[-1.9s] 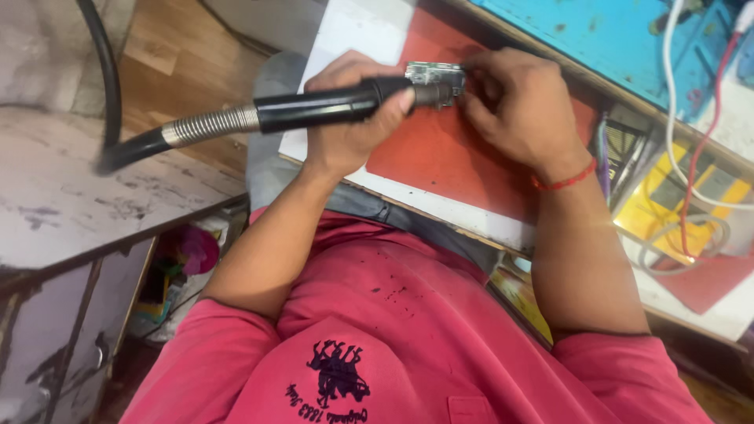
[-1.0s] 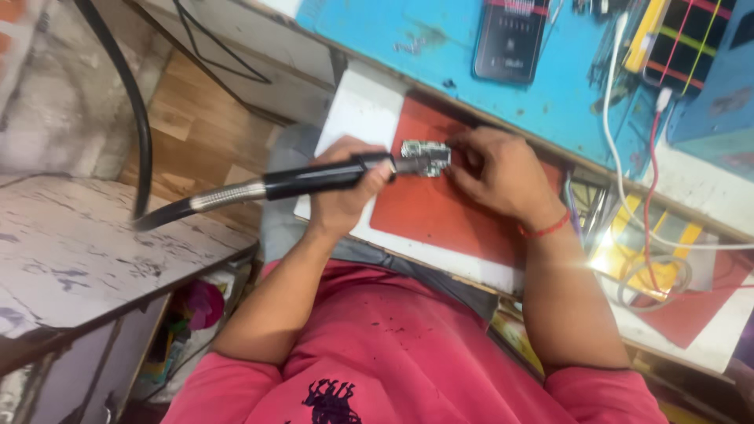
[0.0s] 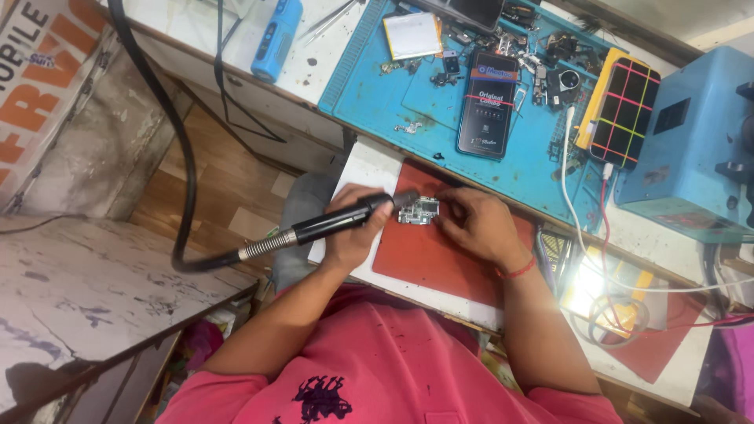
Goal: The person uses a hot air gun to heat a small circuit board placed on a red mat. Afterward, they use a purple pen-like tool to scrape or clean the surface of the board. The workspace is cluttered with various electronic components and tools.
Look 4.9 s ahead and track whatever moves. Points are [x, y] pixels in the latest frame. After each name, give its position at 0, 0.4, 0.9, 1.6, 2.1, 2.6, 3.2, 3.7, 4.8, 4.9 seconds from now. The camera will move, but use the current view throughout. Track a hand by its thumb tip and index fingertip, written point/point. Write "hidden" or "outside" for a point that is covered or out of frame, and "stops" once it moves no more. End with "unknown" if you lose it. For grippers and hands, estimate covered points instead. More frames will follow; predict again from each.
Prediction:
black hot air gun: [336, 220] [343, 220] [334, 221] [345, 224] [340, 227] [348, 230] [347, 229] [332, 226] [344, 231] [336, 229]
left hand: [389, 206]/[380, 192] [392, 215]/[388, 202] [381, 206]/[376, 194] [398, 215]/[393, 205] [394, 215]/[387, 201] [405, 224]/[398, 206] [399, 216]/[389, 202] [385, 208]/[376, 197] [403, 229]/[394, 211] [388, 212]/[380, 199]

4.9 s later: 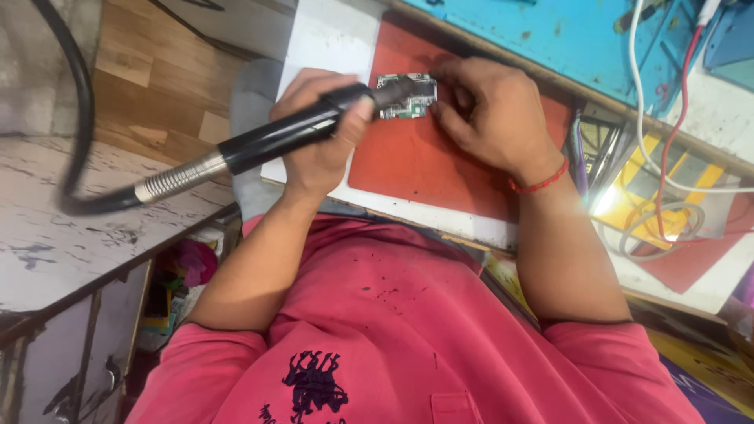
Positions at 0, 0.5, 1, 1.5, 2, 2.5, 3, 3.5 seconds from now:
black hot air gun: [289, 132] [295, 130] [297, 132] [301, 134] [311, 139] [339, 144] outside outside
small circuit board: [406, 95] [406, 95] [428, 101] [425, 102] [423, 103] [409, 89] stops
left hand: [363, 101]/[351, 82] [373, 106]/[361, 86] [367, 100]/[355, 81] [386, 119]/[375, 97] [390, 121]/[380, 101] [354, 146]/[351, 106] outside outside
right hand: [440, 108]/[433, 69] [444, 106]/[438, 70] [456, 111]/[452, 74] [459, 114]/[456, 76] [456, 116]/[454, 80] [409, 152]/[395, 86] [436, 175]/[471, 133] [431, 205]/[454, 175]

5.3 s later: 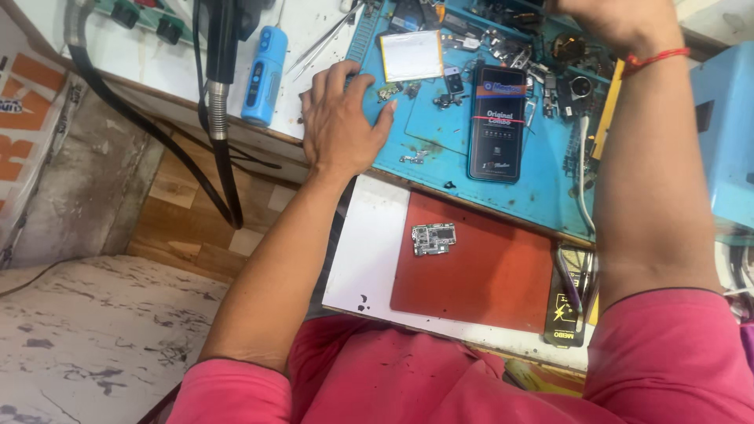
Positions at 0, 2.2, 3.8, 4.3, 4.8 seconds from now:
small circuit board: [434, 239] [434, 239] [458, 236] [459, 227] [463, 227]
left hand: [392, 106]/[370, 80] [379, 90]/[365, 85] unknown

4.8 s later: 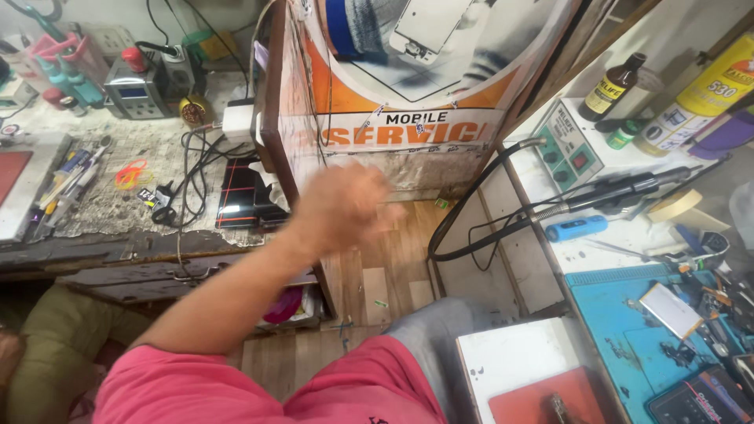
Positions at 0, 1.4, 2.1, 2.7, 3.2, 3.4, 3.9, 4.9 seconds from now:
small circuit board: [558, 406] [567, 423] outside [551, 371] [568, 407] [557, 408] [562, 412] [566, 418]
left hand: [400, 220]/[381, 203] outside/[566, 422] [554, 422]/[567, 417] [532, 373]/[562, 367] [551, 411]/[587, 404] [549, 418]/[582, 406] stops
right hand: [553, 405]/[564, 398] outside/[578, 421] [572, 421]/[581, 418] [512, 417]/[525, 417] outside outside outside outside

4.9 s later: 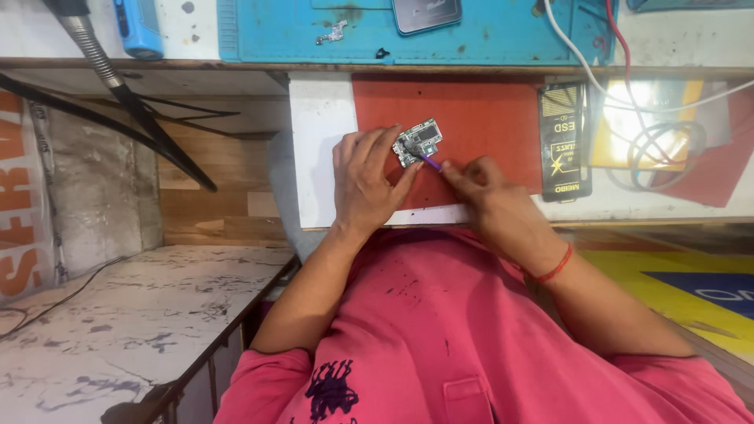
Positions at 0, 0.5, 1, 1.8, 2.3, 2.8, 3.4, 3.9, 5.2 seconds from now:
small circuit board: [417, 143] [406, 146] [406, 144] [396, 145] [400, 145] [415, 142] [419, 145] [416, 145] [411, 141]
purple cleaning brush: [436, 166] [434, 146] [428, 159] [418, 157] [426, 164] [428, 163] [447, 152] [444, 152] [417, 150]
left hand: [415, 165]/[394, 126] [410, 168]/[388, 131] [403, 168]/[379, 130] [393, 171]/[373, 135] [397, 167]/[376, 128] [411, 166]/[392, 132] stops
right hand: [477, 192]/[448, 157] [471, 180]/[446, 155] [464, 176]/[432, 150] [462, 179]/[432, 155] [464, 180]/[437, 153] [483, 178]/[448, 151] [488, 184]/[457, 153] [483, 177]/[447, 149] [465, 180]/[436, 153]

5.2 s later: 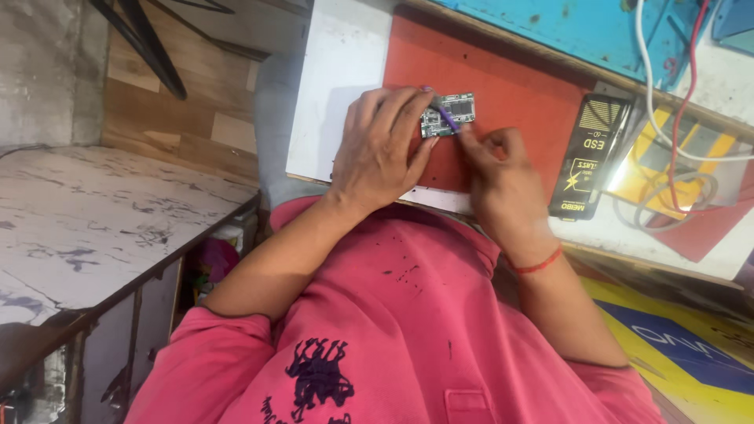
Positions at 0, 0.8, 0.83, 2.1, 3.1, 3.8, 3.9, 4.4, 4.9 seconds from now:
small circuit board: [448, 114] [452, 117] [451, 118] [455, 123] [461, 124] stops
purple cleaning brush: [454, 126] [463, 143] [454, 147] [462, 159] [482, 146] [500, 131] [477, 154] [481, 150] [498, 139]
left hand: [434, 142]/[428, 94] [435, 144]/[429, 98] [436, 144]/[430, 97] [437, 152]/[435, 99] [447, 151]/[446, 103] stops
right hand: [488, 174]/[468, 135] [492, 179]/[476, 141] [488, 180]/[471, 143] [484, 188]/[468, 148] [501, 189]/[489, 150] [509, 188]/[498, 147] [508, 191]/[496, 151] [508, 187]/[499, 149] [510, 176]/[505, 146]

